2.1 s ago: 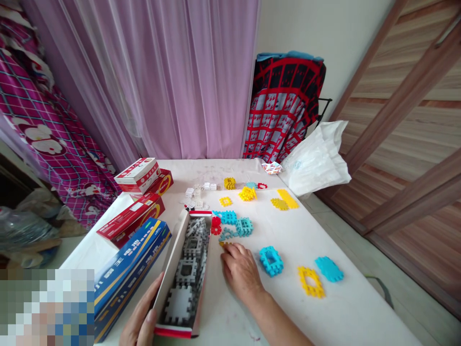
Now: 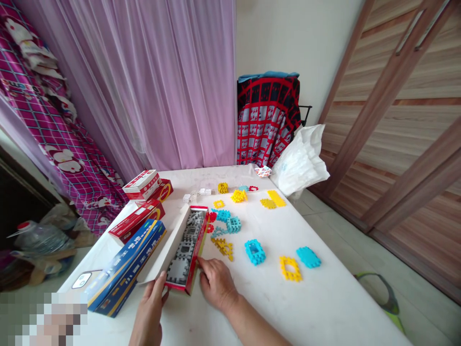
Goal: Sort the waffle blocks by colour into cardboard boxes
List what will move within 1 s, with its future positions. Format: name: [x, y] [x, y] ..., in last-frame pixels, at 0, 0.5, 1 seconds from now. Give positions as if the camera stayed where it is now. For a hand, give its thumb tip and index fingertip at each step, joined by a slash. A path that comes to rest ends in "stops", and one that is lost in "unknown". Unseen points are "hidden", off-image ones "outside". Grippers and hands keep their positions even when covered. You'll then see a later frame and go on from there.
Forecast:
long red cardboard box of grey blocks: [184, 249] [181, 269] [178, 272]
left hand: [164, 271]/[165, 270] [159, 298]/[154, 299] [148, 292]/[149, 296]
right hand: [206, 276]/[195, 261] [220, 252]/[219, 242] [229, 255]/[223, 241]

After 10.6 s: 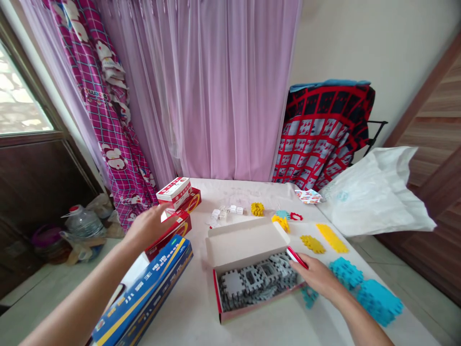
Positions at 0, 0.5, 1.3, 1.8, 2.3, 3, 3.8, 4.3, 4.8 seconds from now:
long red cardboard box of grey blocks: [256, 274] [265, 260] [268, 257] stops
small red and white cardboard box: [174, 192] [175, 191] outside outside outside outside outside outside outside
left hand: [176, 219]/[171, 207] [176, 189]/[160, 186] outside/[219, 334] outside/[234, 331] outside/[229, 287] outside/[250, 329] outside/[258, 338] [203, 305]/[215, 300] outside/[252, 322]
right hand: [290, 260]/[287, 261] [305, 258]/[303, 267] outside/[262, 331] outside/[274, 325] outside/[286, 343] outside outside outside outside/[292, 323]

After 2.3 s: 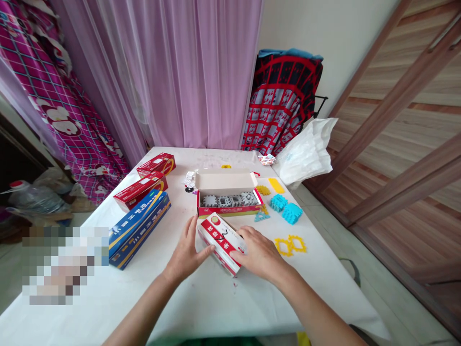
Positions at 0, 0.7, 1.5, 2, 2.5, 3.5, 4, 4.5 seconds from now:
small red and white cardboard box: [222, 244] [217, 246] [223, 247] [214, 245] [222, 253] [220, 252] [220, 254] [225, 256]
left hand: [212, 246]/[199, 216] [225, 279]/[212, 232] [219, 268]/[217, 235] [180, 229]/[189, 230] [206, 243]/[212, 223] [205, 289]/[197, 237] [202, 279]/[197, 233] [205, 279]/[202, 247]
right hand: [234, 253]/[234, 238] [230, 262]/[219, 243] [232, 277]/[223, 242] [236, 270]/[224, 263] [242, 250]/[239, 228] [254, 244]/[248, 235] [254, 245]/[248, 237] [263, 242]/[257, 229]

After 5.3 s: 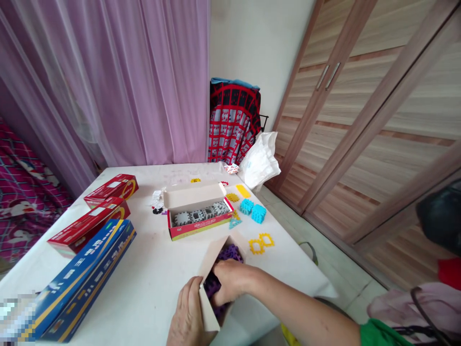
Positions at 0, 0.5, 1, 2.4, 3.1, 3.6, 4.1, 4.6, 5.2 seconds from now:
small red and white cardboard box: [220, 281] [216, 285] hidden [216, 268] [210, 270] [209, 269] [215, 263] [221, 264] [225, 259]
stack of purple square waffle blocks: [212, 285] [208, 296] [211, 281] [212, 274] [278, 228] [275, 228] [271, 227] [266, 227] [266, 227]
stack of purple waffle blocks: [230, 255] [230, 255] [230, 255] [230, 255] [230, 255] [230, 255] [230, 255] [221, 253] [223, 250]
right hand: [216, 309]/[208, 283] [213, 318]/[205, 285] [216, 304]/[212, 279] [215, 289]/[209, 264] [271, 229]/[274, 229] [273, 225]/[271, 221] [257, 226]/[252, 229] [227, 266]/[225, 243] [226, 266]/[219, 239]

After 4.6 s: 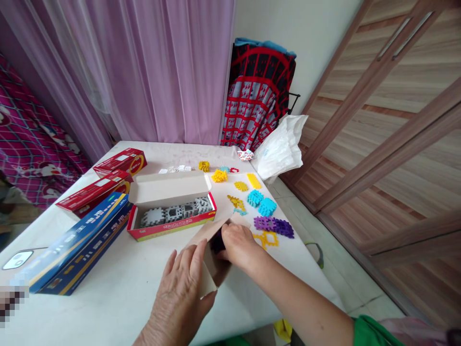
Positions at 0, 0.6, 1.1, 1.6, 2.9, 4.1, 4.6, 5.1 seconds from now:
small red and white cardboard box: [215, 256] [219, 253] [218, 251] [213, 248] [209, 261] [195, 256] stops
stack of purple waffle blocks: [218, 242] [221, 241] [218, 242] [285, 228] [294, 250] stops
bunch of dark purple waffle blocks: hidden hidden hidden [217, 245] hidden [263, 247] [269, 250] [269, 250]
left hand: [202, 283]/[205, 242] [217, 271]/[214, 234] [212, 270]/[207, 233] [204, 271]/[193, 237] [202, 289]/[196, 257] [176, 275]/[171, 242] unknown
right hand: [222, 257]/[224, 232] [221, 255]/[219, 226] [228, 251]/[224, 227] [283, 233]/[284, 220] [212, 255]/[206, 252] [266, 244]/[264, 237] [263, 214]/[267, 193] [267, 205]/[276, 187]

